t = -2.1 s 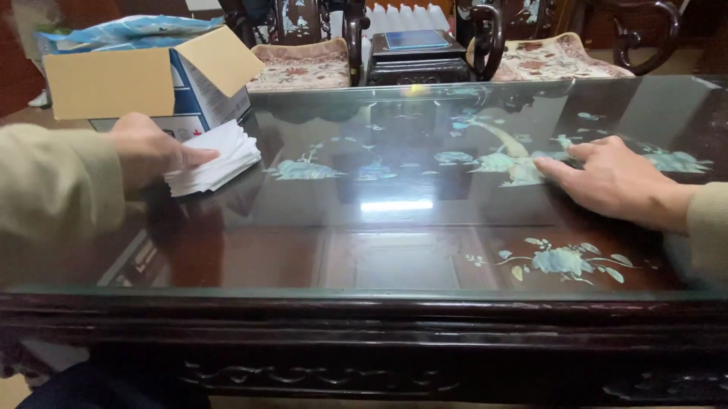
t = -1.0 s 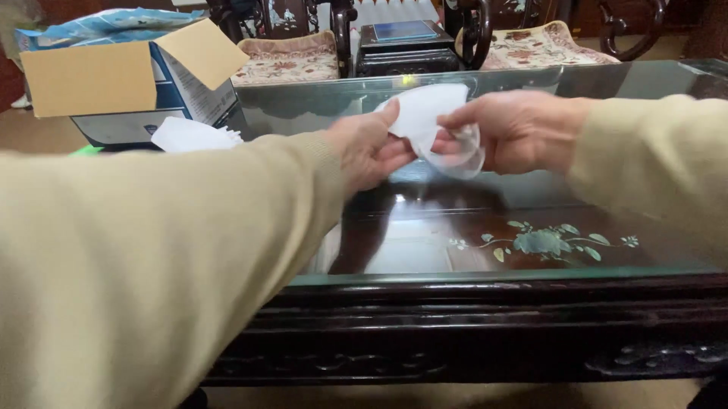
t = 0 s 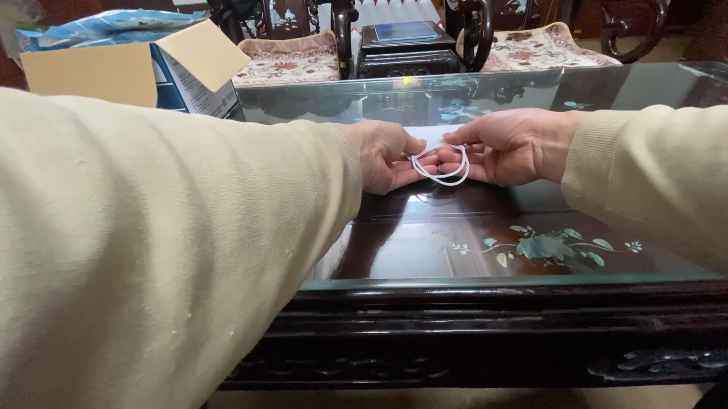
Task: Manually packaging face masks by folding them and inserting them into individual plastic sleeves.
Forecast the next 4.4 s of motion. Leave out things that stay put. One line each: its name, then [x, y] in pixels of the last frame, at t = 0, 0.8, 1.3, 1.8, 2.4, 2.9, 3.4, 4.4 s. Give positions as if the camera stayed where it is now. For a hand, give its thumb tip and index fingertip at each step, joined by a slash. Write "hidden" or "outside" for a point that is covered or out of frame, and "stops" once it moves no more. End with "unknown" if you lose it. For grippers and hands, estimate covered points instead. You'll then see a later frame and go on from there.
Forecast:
white face mask: [431, 136] [415, 143] [426, 150] [427, 149] [425, 148] [452, 146] [404, 155] hidden
blue and white plastic mask pouch: hidden hidden hidden [719, 49] [498, 141] [493, 136] [451, 153] [458, 148]
left hand: [426, 144]/[425, 155] [374, 108]/[412, 135] [416, 141]/[408, 146] [415, 143]/[407, 145] [413, 142]/[410, 145] [444, 129]/[437, 129] [412, 131]/[421, 143] [436, 154]/[427, 166]

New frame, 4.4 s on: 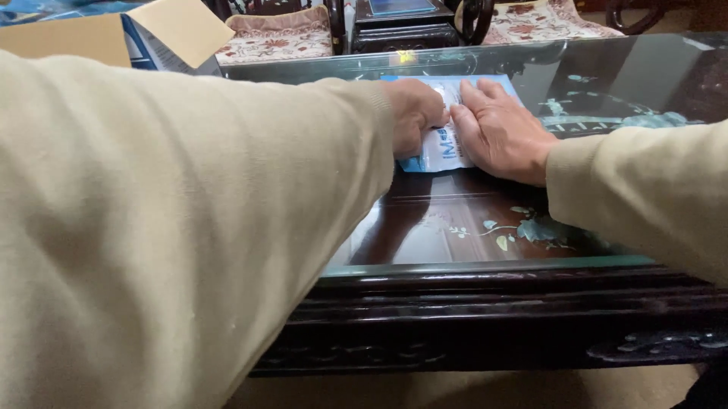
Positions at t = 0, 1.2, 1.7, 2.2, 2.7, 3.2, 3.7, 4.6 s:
white face mask: [168, 110] [168, 110] [168, 110] [190, 129] [279, 36] [398, 99] [398, 105] [396, 117]
blue and white plastic mask pouch: [457, 123] [461, 129] [544, 110] [545, 111] [534, 112] [503, 146] [503, 146] hidden
left hand: [433, 131]/[424, 144] [389, 121]/[382, 126] [362, 125]/[370, 111] [172, 113]/[135, 106] [248, 20]/[250, 27] [379, 91]/[389, 104] [388, 114]/[391, 122] [357, 77]/[389, 92]
right hand: [450, 105]/[458, 86] [439, 121]/[445, 137] [520, 105]/[541, 131] [517, 102]/[530, 133] [519, 91]/[544, 87] [409, 98]/[407, 105] [410, 112]/[409, 112] [417, 109]/[422, 109]

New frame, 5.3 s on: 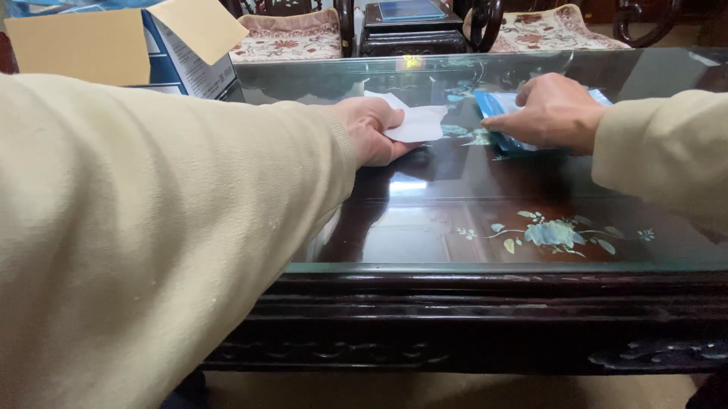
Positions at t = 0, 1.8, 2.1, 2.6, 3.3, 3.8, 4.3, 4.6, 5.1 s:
blue and white plastic mask pouch: [537, 118] [485, 130] [485, 131] [483, 133] [486, 133] [480, 134] [582, 116] stops
left hand: [401, 117]/[399, 115] [428, 142]/[454, 125] [423, 160]/[423, 153] [395, 143]/[422, 143] [431, 145]/[427, 129] [401, 135]/[396, 136] [386, 127]/[394, 124] [341, 101]/[348, 99] [189, 138]/[140, 136]
right hand: [486, 117]/[522, 132] [479, 102]/[489, 124] [478, 103]/[484, 124] [475, 106]/[482, 105] [467, 115]/[458, 122] [475, 123]/[475, 142] [572, 109]/[580, 136] [571, 107]/[583, 138] [572, 108]/[569, 127]

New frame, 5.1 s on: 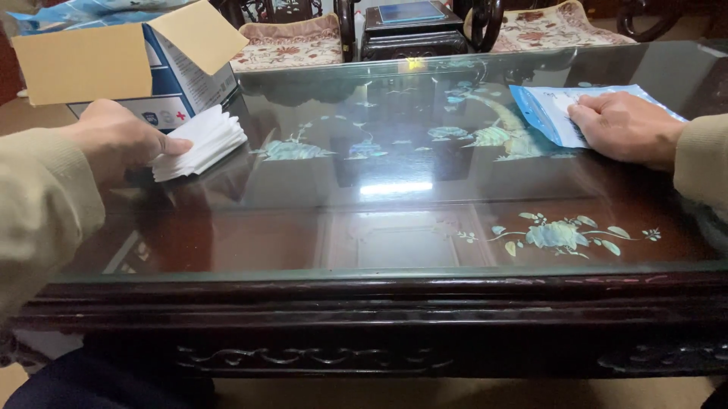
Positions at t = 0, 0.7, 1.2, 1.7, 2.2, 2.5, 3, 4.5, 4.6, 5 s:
white face mask: [202, 131] [274, 32] [399, 86] [415, 99] [423, 106] [419, 105] [433, 95] [424, 111] [431, 107] [433, 128]
blue and white plastic mask pouch: [586, 115] [586, 115] [586, 115] hidden hidden hidden hidden [509, 106] [499, 106] [478, 128]
left hand: [192, 146]/[145, 146] [250, 37]/[239, 39] [376, 102]/[368, 109] [398, 94]/[400, 108] [413, 115]/[418, 122] [410, 119]/[420, 122] [408, 116]/[416, 119] [408, 107]/[411, 107] [413, 105]/[417, 105] [425, 116]/[426, 112]
right hand: [572, 104]/[570, 124] [572, 104]/[573, 133] [565, 100]/[593, 98] [425, 107]/[425, 116] [435, 111]/[431, 116] [434, 112]/[429, 116] [453, 102]/[429, 111] [509, 92]/[510, 110] [503, 89]/[502, 108] [462, 93]/[469, 117]

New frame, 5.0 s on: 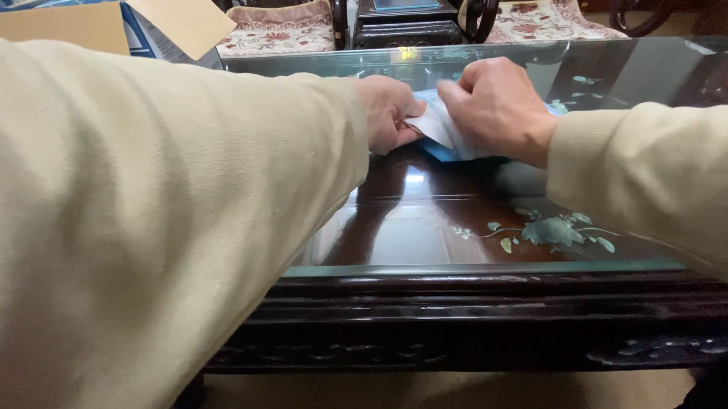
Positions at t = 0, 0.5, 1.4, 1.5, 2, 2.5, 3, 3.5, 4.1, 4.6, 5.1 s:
white face mask: hidden hidden hidden hidden hidden [204, 114] [204, 114] [196, 118] [188, 122] [175, 96] [411, 17]
blue and white plastic mask pouch: [478, 123] [486, 121] [492, 119] [492, 118] [490, 119] [526, 113] [609, 106] [606, 113] stops
left hand: [424, 108]/[424, 105] [462, 118]/[464, 97] [428, 150]/[463, 118] [414, 149]/[455, 129] [410, 150]/[427, 142] [388, 115]/[387, 109] [386, 120]/[394, 112] [298, 73]/[307, 65] [170, 131]/[134, 137] [165, 123]/[142, 111] [375, 32]/[368, 43]
right hand: [463, 85]/[469, 111] [484, 87]/[491, 79] [482, 92]/[484, 89] [480, 93]/[481, 104] [468, 105]/[476, 133] [516, 109]/[525, 128] [596, 102]/[609, 131] [599, 101]/[605, 132] [598, 102]/[597, 128] [597, 103]/[603, 133] [597, 103]/[605, 132]

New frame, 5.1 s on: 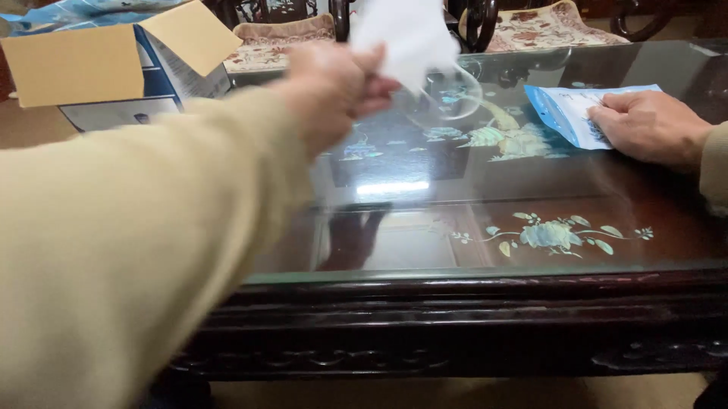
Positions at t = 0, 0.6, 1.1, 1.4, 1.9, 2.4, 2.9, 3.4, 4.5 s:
white face mask: [404, 32] [423, 88] [415, 91] [414, 92] [415, 92] [428, 109] [430, 121] [429, 121] [436, 120]
blue and white plastic mask pouch: [594, 115] [594, 115] hidden hidden hidden hidden hidden [580, 115] [475, 120]
left hand: [370, 47]/[365, 57] [398, 106]/[388, 111] [406, 116]/[410, 119] [407, 113]/[410, 119] [409, 117]/[416, 122] [402, 112]/[413, 120] [413, 113]/[410, 113] [412, 117]/[414, 117] [434, 112]/[433, 116]
right hand: [593, 108]/[602, 136] [454, 74]/[450, 85] [433, 109]/[433, 115] [433, 111]/[431, 117] [431, 113]/[430, 117] [437, 109]/[427, 116] [435, 112]/[439, 112] [546, 107]/[573, 100] [461, 105]/[464, 124]

